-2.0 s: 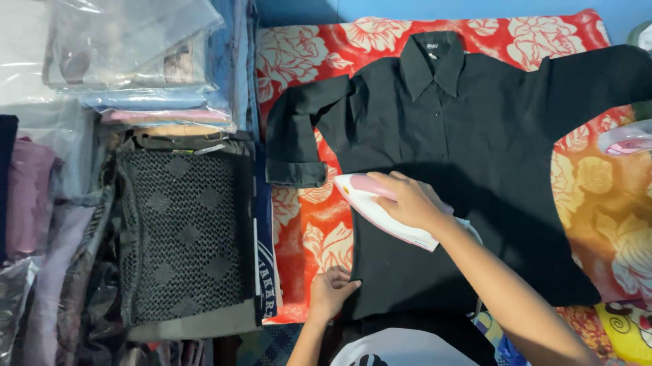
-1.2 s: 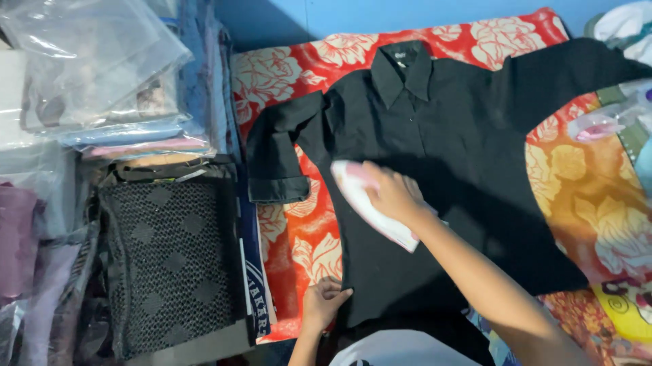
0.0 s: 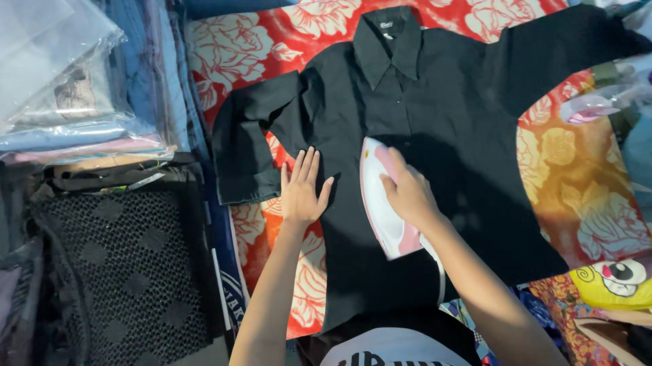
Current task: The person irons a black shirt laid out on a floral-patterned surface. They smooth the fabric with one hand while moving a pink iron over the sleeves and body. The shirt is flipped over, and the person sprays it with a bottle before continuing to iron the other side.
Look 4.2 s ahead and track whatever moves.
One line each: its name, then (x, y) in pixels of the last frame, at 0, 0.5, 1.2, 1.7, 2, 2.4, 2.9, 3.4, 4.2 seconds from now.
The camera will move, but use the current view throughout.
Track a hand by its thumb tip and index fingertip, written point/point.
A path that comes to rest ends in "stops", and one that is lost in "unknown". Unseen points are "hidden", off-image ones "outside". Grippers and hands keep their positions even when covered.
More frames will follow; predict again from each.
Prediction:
pink and white iron: (391, 200) (382, 240) (363, 227) (501, 263) (509, 216) (496, 185) (488, 163) (505, 186) (493, 239)
left hand: (332, 180)/(318, 153) (319, 174)/(314, 153) (290, 171)/(291, 153) (315, 169)/(300, 150) (345, 184)/(320, 165) (383, 207)/(353, 186) stops
right hand: (385, 179)/(391, 153) (373, 221)/(377, 189) (343, 219)/(331, 185) (500, 247)/(507, 214) (513, 188)/(520, 170) (496, 154)/(500, 133) (485, 134)/(491, 113) (503, 153)/(505, 133) (486, 214)/(485, 192)

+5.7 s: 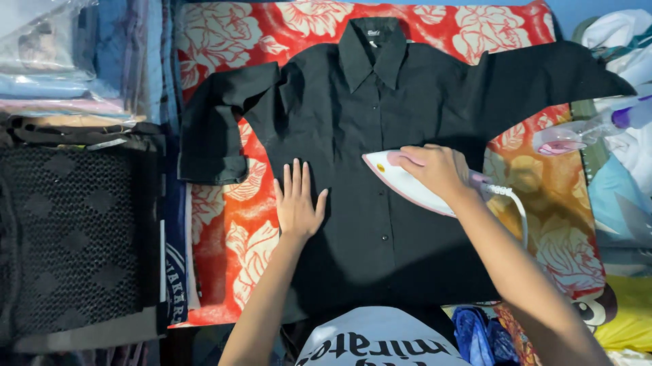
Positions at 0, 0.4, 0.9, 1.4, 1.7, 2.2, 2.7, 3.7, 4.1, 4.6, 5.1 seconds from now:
pink and white iron: (420, 181) (424, 189) (429, 200) (432, 221) (436, 221) (423, 159) (426, 169) (405, 139) (423, 229) (409, 135) (429, 224)
right hand: (398, 165)/(400, 150) (406, 174)/(405, 157) (420, 190)/(419, 173) (413, 216)/(410, 199) (418, 218)/(416, 200) (406, 129)/(413, 119) (407, 134)/(413, 128) (398, 99)/(408, 99) (412, 199)/(422, 182) (403, 97)/(412, 98) (423, 193)/(426, 177)

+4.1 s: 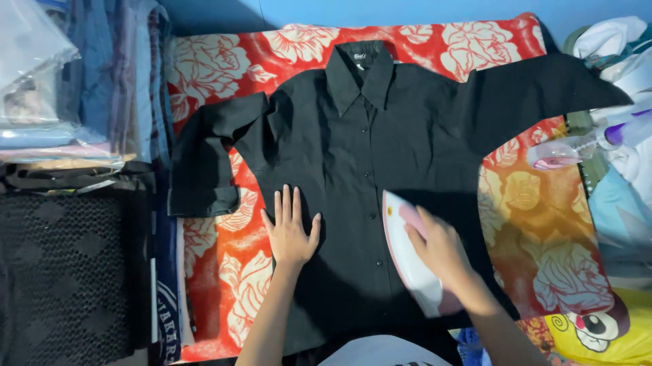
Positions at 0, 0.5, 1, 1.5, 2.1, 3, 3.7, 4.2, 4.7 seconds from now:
pink and white iron: (420, 254) (402, 156) (426, 248) (465, 226) (453, 189) (443, 178) (464, 241) (436, 180) (452, 249)
right hand: (407, 224)/(417, 205) (393, 120)/(402, 120) (417, 217)/(420, 199) (464, 192)/(473, 186) (449, 156)/(458, 152) (436, 141)/(445, 140) (456, 206)/(464, 197) (430, 144)/(442, 147) (449, 216)/(460, 207)

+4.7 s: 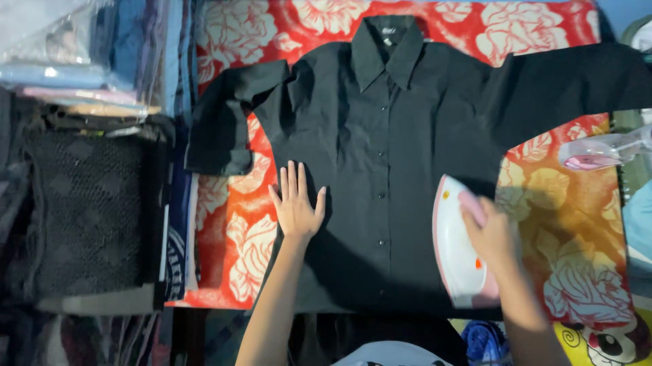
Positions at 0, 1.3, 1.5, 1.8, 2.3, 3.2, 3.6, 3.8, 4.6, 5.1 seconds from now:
pink and white iron: (464, 242) (318, 220) (319, 192) (311, 255) (311, 265) (346, 210) (349, 201) (355, 152) (350, 293) (436, 257)
left hand: (326, 191)/(301, 167) (282, 251)/(277, 228) (282, 251)/(276, 229) (263, 253)/(262, 230) (257, 259)/(261, 229) (313, 227)/(308, 201) (309, 226)/(306, 199) (308, 226)/(305, 198) (281, 222)/(277, 202) (298, 222)/(286, 201)
right hand: (465, 207)/(479, 200) (319, 187)/(335, 171) (319, 159)/(334, 147) (307, 231)/(321, 207) (300, 246)/(314, 221) (352, 170)/(358, 161) (355, 161)/(360, 157) (359, 109)/(366, 107) (351, 283)/(344, 256) (431, 221)/(436, 203)

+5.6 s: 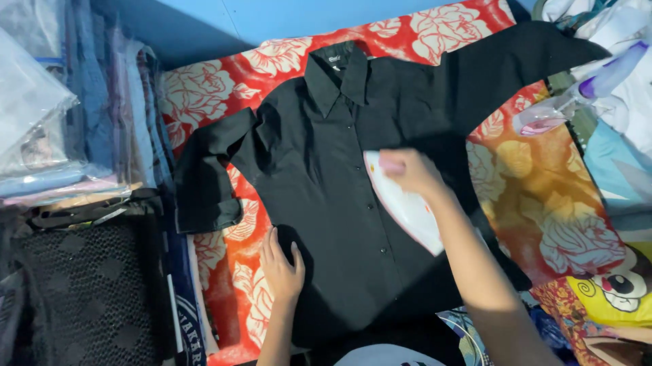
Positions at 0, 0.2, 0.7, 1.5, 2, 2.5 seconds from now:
pink and white iron: (405, 199) (448, 252) (425, 157) (528, 217) (550, 208) (550, 208)
left hand: (292, 245)/(275, 230) (292, 244)/(275, 229) (291, 247)/(272, 231) (290, 249)/(270, 237) (295, 261)/(281, 257) (302, 298)/(295, 302)
right hand: (389, 176)/(384, 157) (428, 232)/(422, 209) (414, 121)/(415, 109) (520, 180)/(524, 166) (477, 210)/(486, 183) (492, 247)/(504, 259)

